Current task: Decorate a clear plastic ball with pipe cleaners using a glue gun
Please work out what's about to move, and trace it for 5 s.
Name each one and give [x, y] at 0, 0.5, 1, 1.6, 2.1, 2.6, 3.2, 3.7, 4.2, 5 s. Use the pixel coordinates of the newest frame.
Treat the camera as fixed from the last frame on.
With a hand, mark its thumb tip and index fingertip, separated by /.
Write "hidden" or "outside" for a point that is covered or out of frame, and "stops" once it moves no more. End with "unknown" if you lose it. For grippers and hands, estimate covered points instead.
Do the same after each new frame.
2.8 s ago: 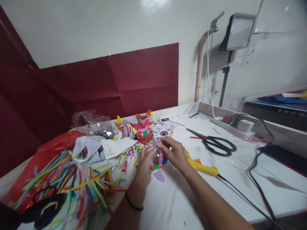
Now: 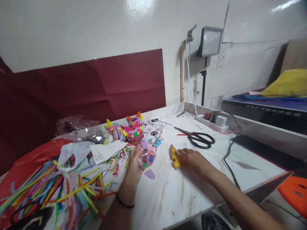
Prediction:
left hand: [143, 148]/[140, 146] [144, 148]/[141, 147] [145, 149]/[143, 148] stops
right hand: [184, 163]/[178, 156] [183, 161]/[175, 154] [182, 167]/[174, 155] [179, 167]/[173, 158] [180, 166]/[175, 153] [180, 167]/[178, 152] [179, 165]/[177, 151] [181, 164]/[179, 151] [180, 163]/[178, 150] [183, 164]/[180, 151]

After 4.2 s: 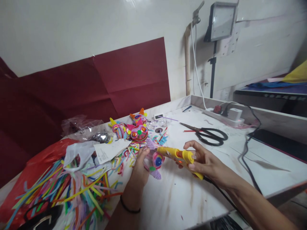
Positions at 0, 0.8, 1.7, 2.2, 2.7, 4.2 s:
yellow glue gun: [180, 156] [182, 156] [182, 159] [180, 161] [184, 162] [192, 163]
right hand: [188, 165]/[185, 150] [191, 166]/[188, 151] [189, 170]/[187, 155] [187, 171]/[184, 156] [193, 174]/[188, 158] [157, 146]/[159, 149]

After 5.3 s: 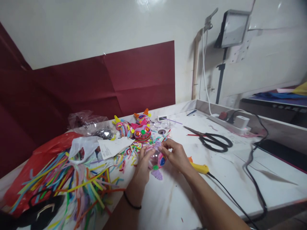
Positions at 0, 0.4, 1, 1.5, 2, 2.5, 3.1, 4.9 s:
right hand: [160, 147]/[161, 150] [161, 147]/[162, 151] [161, 147]/[163, 151] [161, 147]/[163, 151] [161, 147]/[163, 152] [161, 147]/[162, 151] [162, 148]/[160, 149] [155, 167]/[157, 138]

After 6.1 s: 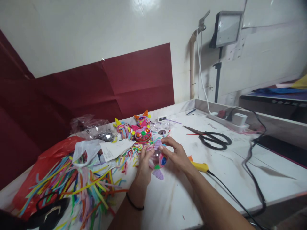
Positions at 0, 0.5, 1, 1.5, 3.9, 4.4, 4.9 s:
right hand: [160, 146]/[159, 143] [160, 147]/[161, 148] [160, 147]/[161, 150] [159, 148]/[162, 151] [156, 162]/[156, 140] stops

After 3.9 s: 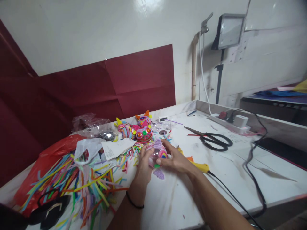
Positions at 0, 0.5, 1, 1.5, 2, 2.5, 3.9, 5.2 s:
clear plastic ball decorated with pipe cleaners: [157, 157] [158, 155] [157, 153] [158, 150] [159, 150] [160, 148] [158, 152] [156, 153]
lilac pipe cleaner ear: [160, 174] [160, 174] [160, 174] [160, 174] [162, 176] [156, 171] [146, 143] [144, 144]
right hand: [157, 161]/[157, 140] [157, 162]/[157, 141] [158, 159]/[158, 139] [160, 156]/[160, 138] [160, 154]/[161, 137] [160, 155]/[161, 137] [160, 156]/[159, 136] [162, 154]/[159, 140]

